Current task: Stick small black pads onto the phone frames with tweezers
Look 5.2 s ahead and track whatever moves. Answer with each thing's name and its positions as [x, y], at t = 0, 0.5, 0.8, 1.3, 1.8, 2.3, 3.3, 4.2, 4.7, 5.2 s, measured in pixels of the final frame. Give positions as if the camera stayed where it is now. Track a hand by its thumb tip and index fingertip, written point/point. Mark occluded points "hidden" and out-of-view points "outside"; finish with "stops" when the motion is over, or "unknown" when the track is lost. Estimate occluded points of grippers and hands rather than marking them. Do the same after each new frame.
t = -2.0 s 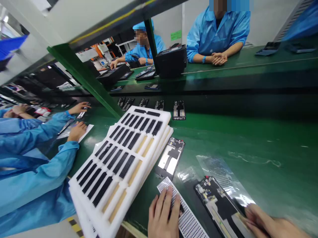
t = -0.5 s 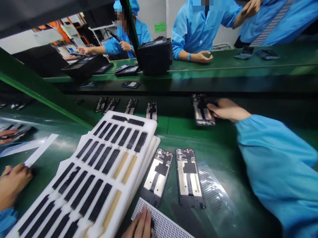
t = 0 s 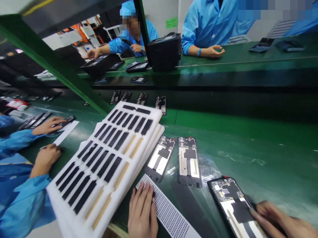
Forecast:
black tweezers: hidden [250, 195] [186, 170] [197, 170] [210, 189] [211, 188] [228, 152] [237, 157] [245, 170] [252, 175]
bunch of black plastic parts: hidden hidden hidden [174, 192] [172, 203] [175, 203] hidden [200, 167] [209, 173] [208, 179]
black phone frame: [219, 148] [238, 223] stops
left hand: [149, 201]/[153, 188] [156, 208]/[164, 192] [162, 205]/[175, 186] [167, 198]/[174, 183] [176, 197]/[183, 187] [180, 200]/[188, 188] [189, 190]/[203, 170] [204, 169]/[207, 165] [215, 175]/[221, 178] [209, 176]/[219, 170]

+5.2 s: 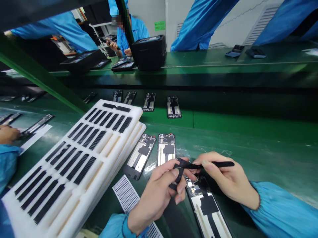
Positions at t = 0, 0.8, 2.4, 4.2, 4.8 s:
black tweezers: [212, 165] outside [211, 201] hidden [230, 181]
white sheet of black pads: [130, 200] [144, 220] [140, 226] [149, 230] [149, 230]
black phone frame: [208, 208] [208, 208] [208, 208] [214, 222] [205, 212]
left hand: [179, 170]/[189, 163] outside outside outside outside
right hand: [202, 162]/[195, 165] outside [200, 199]/[189, 200] [215, 196]/[203, 191] [232, 196]/[222, 196]

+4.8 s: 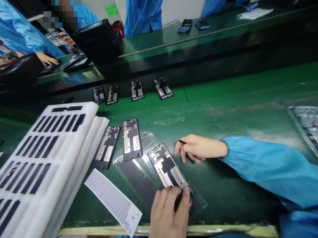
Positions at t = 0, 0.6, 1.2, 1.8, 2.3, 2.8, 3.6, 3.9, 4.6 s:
black tweezers: [182, 142] [181, 169] hidden hidden hidden hidden hidden hidden hidden
black phone frame: [170, 173] [169, 172] [164, 160] stops
black phone frame: [163, 88] [163, 88] [167, 87] [170, 96] [174, 126] stops
black phone frame: [137, 90] [137, 90] [145, 91] [149, 96] [148, 123] [143, 122] stops
black phone frame: [112, 94] [112, 94] [112, 94] [112, 94] [112, 94] [112, 94] [163, 90] [182, 88] [212, 122]
black phone frame: [98, 95] [98, 95] [98, 95] [98, 95] [98, 95] [112, 93] [115, 86] [152, 93] [192, 123]
left hand: [182, 201]/[188, 191] [181, 196]/[161, 167] [146, 99]/[138, 94] [150, 98]/[142, 94] [146, 119]/[137, 117] [117, 93]/[110, 92] [111, 81]/[104, 78] [151, 86]/[142, 81] [182, 105]/[176, 97]
right hand: [184, 153]/[178, 155] [183, 173]/[186, 174] [165, 90]/[170, 86] [163, 93]/[172, 87] [166, 118]/[176, 108] [172, 98]/[179, 101] unknown

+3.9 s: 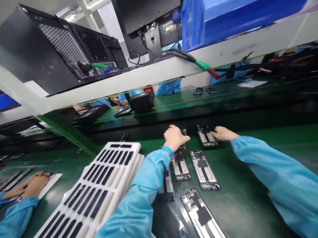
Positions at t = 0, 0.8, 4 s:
black phone frame: [207, 136] [260, 178] [235, 170]
black phone frame: [182, 138] [231, 174] [221, 170]
left hand: [183, 134]/[176, 130] [209, 151]/[203, 143] outside/[159, 219]
right hand: [213, 135]/[215, 137] [253, 173]/[254, 171] [158, 180]/[160, 187]

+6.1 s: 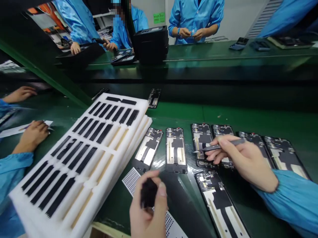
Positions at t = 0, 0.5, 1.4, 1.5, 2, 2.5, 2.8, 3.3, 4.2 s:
black tweezers: [221, 145] [211, 151] [227, 157] [235, 169] [244, 186] [212, 195] [196, 221] [192, 225] [181, 237]
bunch of black plastic parts: [149, 194] [184, 172] [189, 182] [192, 187] [200, 206] [154, 234] hidden hidden hidden
white sheet of black pads: [149, 208] [149, 208] [149, 208] [149, 208] [149, 208] [149, 208] [156, 211] [157, 210] [156, 208]
left hand: [163, 184]/[159, 175] [177, 193]/[188, 163] [196, 181]/[195, 175] [199, 187]/[201, 183] [208, 204]/[215, 199] outside/[158, 210] outside/[171, 233] outside/[172, 236] outside/[171, 235]
right hand: [216, 140]/[210, 155] [207, 146]/[206, 162] [221, 151]/[214, 172] [227, 161]/[218, 182] [237, 181]/[223, 201] [207, 190]/[202, 204] [192, 218]/[184, 223] [191, 226]/[183, 230] outside

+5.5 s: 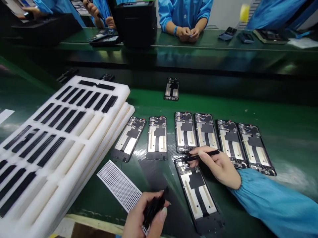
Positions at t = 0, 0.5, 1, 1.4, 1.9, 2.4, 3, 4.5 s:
black tweezers: [201, 156] [210, 155] [226, 158] [225, 166] [224, 166] [237, 141] [194, 100] [192, 104]
bunch of black plastic parts: hidden hidden [162, 193] [185, 164] [181, 152] [175, 153] [178, 134] [178, 132]
black phone frame: [197, 192] [194, 189] [185, 186] [185, 186] [185, 186] [185, 186] hidden hidden
right hand: [199, 151]/[192, 161] [211, 149]/[198, 155] [228, 152]/[216, 165] [229, 158]/[213, 164] [223, 157]/[210, 166] [240, 133]/[239, 155] [189, 95]/[184, 106] [190, 100]/[187, 112]

